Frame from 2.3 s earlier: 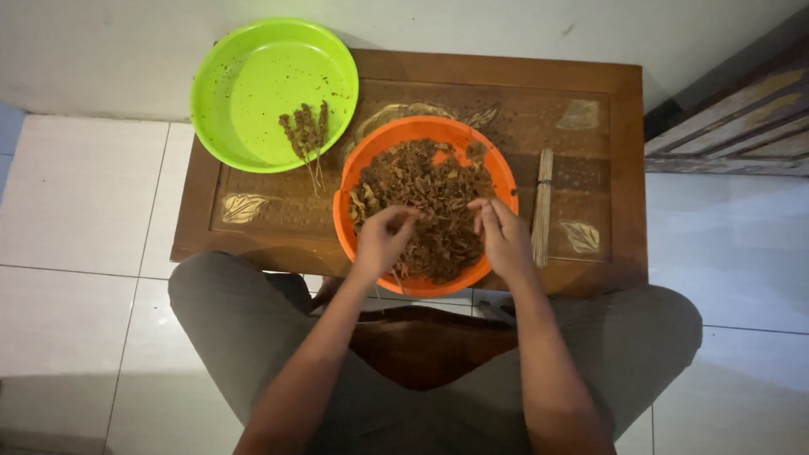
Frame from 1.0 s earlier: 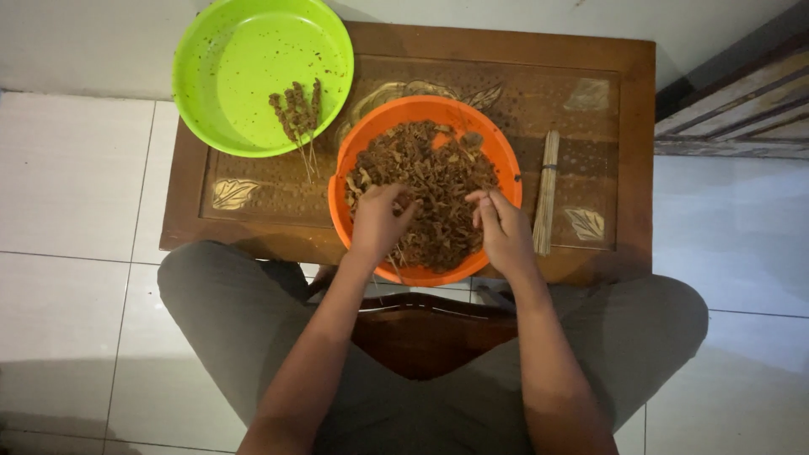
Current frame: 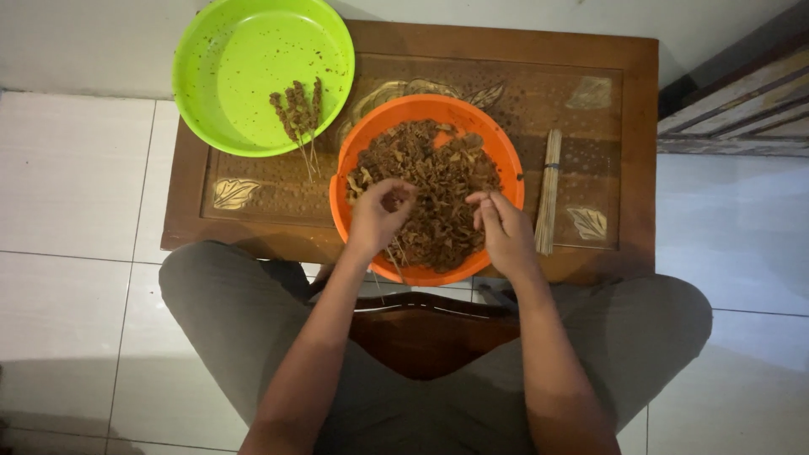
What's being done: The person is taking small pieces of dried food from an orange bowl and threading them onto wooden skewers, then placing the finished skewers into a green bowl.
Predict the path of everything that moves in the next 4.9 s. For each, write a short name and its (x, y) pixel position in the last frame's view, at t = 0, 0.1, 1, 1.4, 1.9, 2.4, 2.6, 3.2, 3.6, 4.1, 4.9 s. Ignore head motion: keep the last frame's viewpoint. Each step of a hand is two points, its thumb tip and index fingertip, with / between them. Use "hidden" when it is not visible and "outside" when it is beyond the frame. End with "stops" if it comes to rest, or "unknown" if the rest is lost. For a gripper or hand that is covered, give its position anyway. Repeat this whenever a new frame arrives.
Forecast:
wooden skewer with dried food pieces: (479, 167) (479, 167) (485, 164) (487, 163) (483, 164) (487, 163) (486, 162) (494, 158) (493, 160) (493, 159) (503, 153)
left hand: (412, 199)/(414, 186) (417, 209)/(418, 197) (411, 210)/(411, 203) (422, 224)/(427, 207) (401, 208)/(404, 195) (397, 150)/(397, 159) (397, 138)/(400, 134) (406, 172)/(417, 172) (415, 174)/(411, 175) (412, 186)/(415, 178) (424, 169)/(427, 169)
right hand: (491, 199)/(468, 202) (491, 198)/(467, 201) (498, 195)/(473, 197) (498, 195)/(474, 196) (496, 197)/(472, 198) (496, 193)/(473, 197) (499, 193)/(474, 196) (505, 191)/(480, 193) (503, 190)/(477, 194) (503, 191)/(479, 194) (510, 188)/(487, 190)

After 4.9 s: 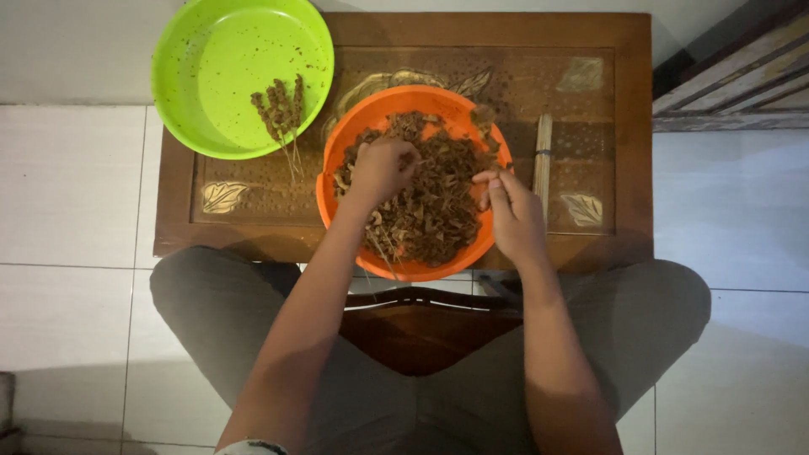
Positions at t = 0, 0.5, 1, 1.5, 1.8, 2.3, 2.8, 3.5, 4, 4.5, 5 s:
wooden skewer with dried food pieces: (489, 143) (498, 141) (494, 145) (457, 170) (456, 170) (456, 169) (449, 172) (431, 182) (415, 187) stops
small brown dried food piece: hidden (430, 172) (431, 169) (405, 171) (404, 173) (405, 169) (397, 176) (398, 166) (377, 158) (366, 160) (369, 148)
left hand: (412, 163)/(416, 162) (418, 172)/(429, 157) (415, 173)/(418, 165) (397, 180)/(407, 176) (401, 180)/(407, 161) (396, 177)/(401, 172) (392, 188)/(391, 182) (397, 173)/(391, 174) (371, 162)/(373, 154) (361, 157)/(362, 160) (367, 157)/(374, 156)
right hand: (497, 178)/(475, 181) (505, 177)/(481, 180) (504, 178)/(479, 182) (470, 196)/(448, 198) (469, 197)/(447, 200) (470, 198)/(449, 199) (465, 198)/(444, 200) (458, 204)/(439, 207) (446, 214)/(431, 223) (445, 218)/(428, 227) (448, 214)/(431, 218)

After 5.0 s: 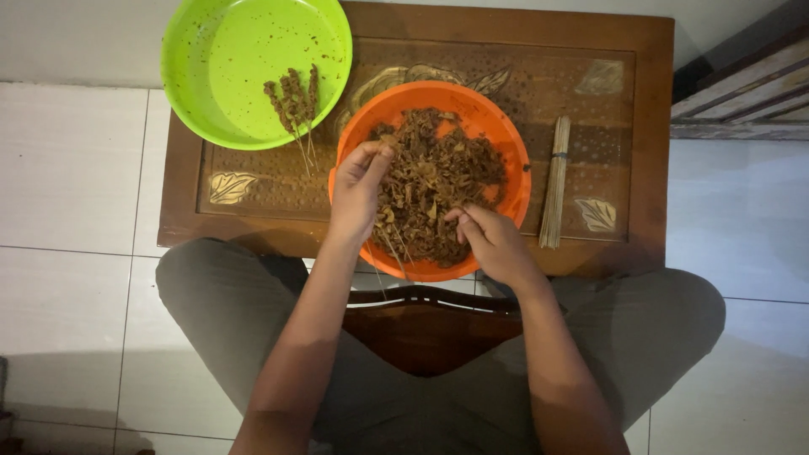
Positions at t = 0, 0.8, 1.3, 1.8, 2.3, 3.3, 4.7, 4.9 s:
small brown dried food piece: (388, 143) (386, 148) (372, 144) (365, 142) (373, 147) (383, 153) stops
left hand: (386, 152)/(393, 152) (381, 154)/(384, 151) (365, 144)/(371, 143) (362, 143)/(365, 143) (370, 150)/(368, 151) (382, 165)/(378, 157) (380, 156)/(377, 155) (375, 156)/(372, 153)
right hand: (466, 214)/(447, 218) (461, 220)/(452, 244) (463, 225)/(444, 231) (460, 225)/(442, 231) (461, 223)/(439, 227) (460, 223)/(441, 229) stops

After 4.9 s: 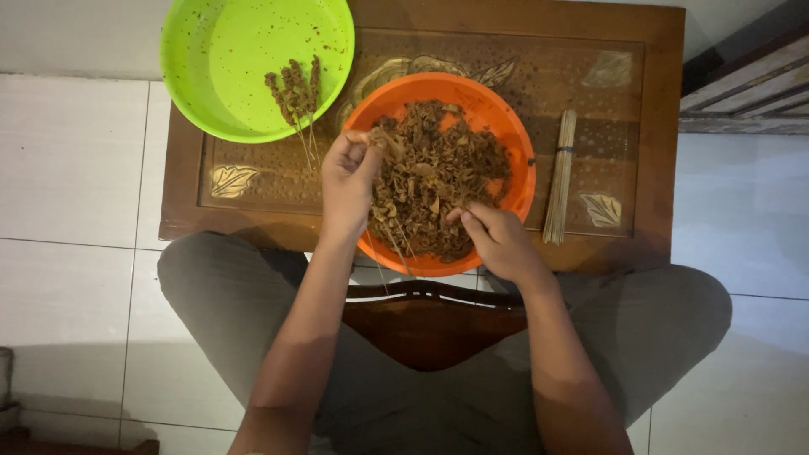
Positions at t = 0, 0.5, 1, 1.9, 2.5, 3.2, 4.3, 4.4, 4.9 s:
small brown dried food piece: (384, 142) (389, 140) (388, 142) (385, 143) (389, 141) (390, 141) (403, 150) (398, 146) (395, 145)
left hand: (378, 150)/(375, 146) (382, 149)/(381, 144) (381, 147)/(384, 140) (377, 149)/(377, 147) (384, 151)/(381, 141) (378, 149)/(381, 140) (401, 164)/(409, 155) (397, 153)/(407, 148) (381, 149)/(392, 151)
right hand: (466, 213)/(449, 227) (467, 208)/(459, 233) (465, 209)/(460, 237) (462, 213)/(455, 239) (464, 209)/(465, 244) (468, 208)/(456, 232) (472, 208)/(479, 239) (469, 206)/(478, 242) (469, 209)/(480, 246)

